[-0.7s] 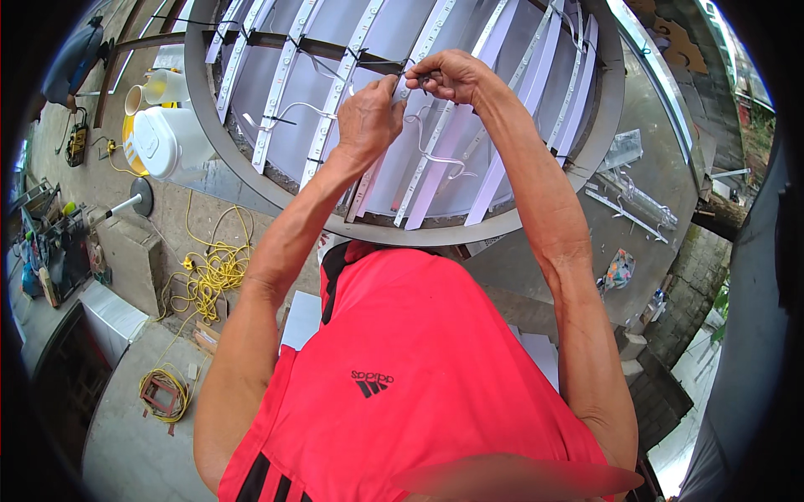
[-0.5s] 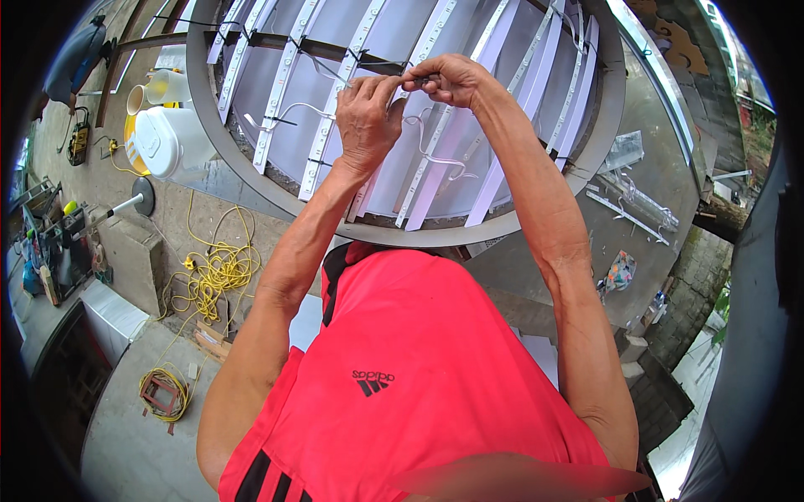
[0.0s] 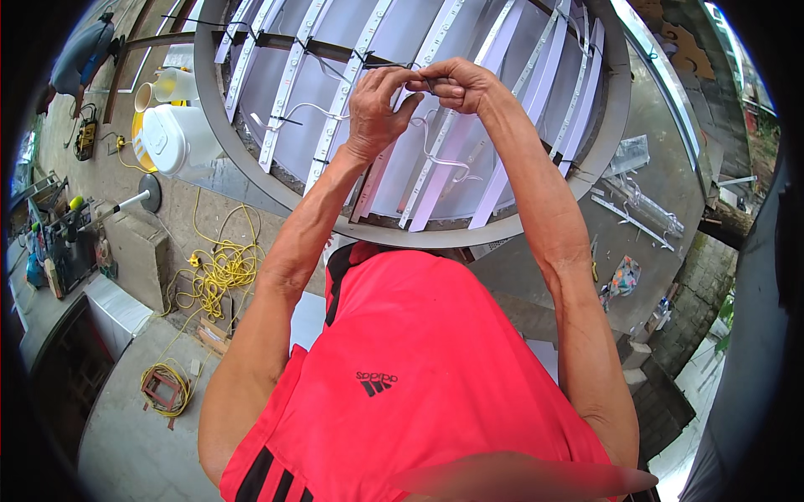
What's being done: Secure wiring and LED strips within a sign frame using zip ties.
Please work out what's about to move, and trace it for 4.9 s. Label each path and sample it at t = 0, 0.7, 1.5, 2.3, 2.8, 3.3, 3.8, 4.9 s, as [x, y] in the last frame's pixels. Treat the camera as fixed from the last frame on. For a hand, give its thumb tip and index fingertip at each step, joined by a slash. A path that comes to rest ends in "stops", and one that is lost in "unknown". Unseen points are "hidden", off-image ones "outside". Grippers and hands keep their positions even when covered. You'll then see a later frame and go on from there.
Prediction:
black zip tie: [417, 78] [418, 78] [420, 75] [417, 72] [420, 75] [429, 75] [425, 79] [413, 96]
left hand: [418, 92]/[422, 80] [414, 92]/[414, 88] [418, 93]/[417, 87] [418, 88]/[418, 77] [423, 84]/[423, 75] [431, 85]/[427, 77] [413, 98]/[398, 83] [414, 102]/[382, 105]
right hand: [421, 70]/[419, 75] [419, 76]/[421, 80] [419, 54]/[420, 65] [419, 73]/[418, 80] [431, 75]/[427, 73] [438, 68]/[442, 67] [459, 84]/[454, 90] [433, 129]/[428, 115]

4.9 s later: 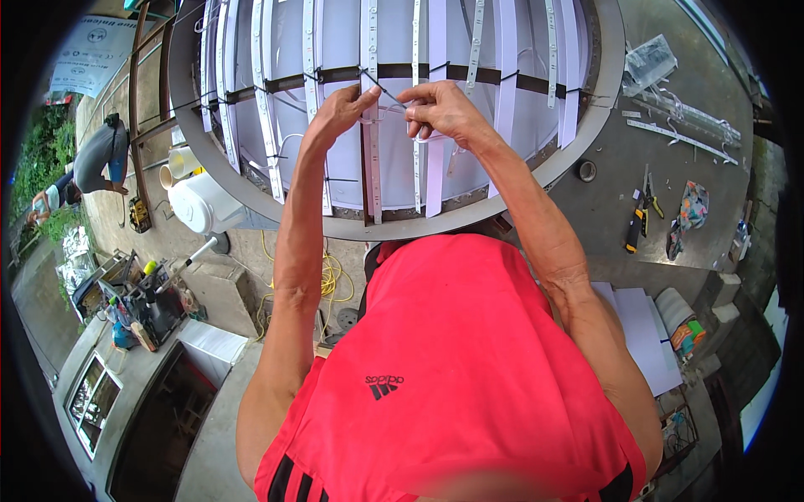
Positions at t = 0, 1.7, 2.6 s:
left hand: [384, 93]/[363, 105] [345, 85]/[361, 93] [347, 76]/[371, 86]
right hand: [409, 111]/[403, 99] [394, 117]/[386, 111] [395, 115]/[387, 109]

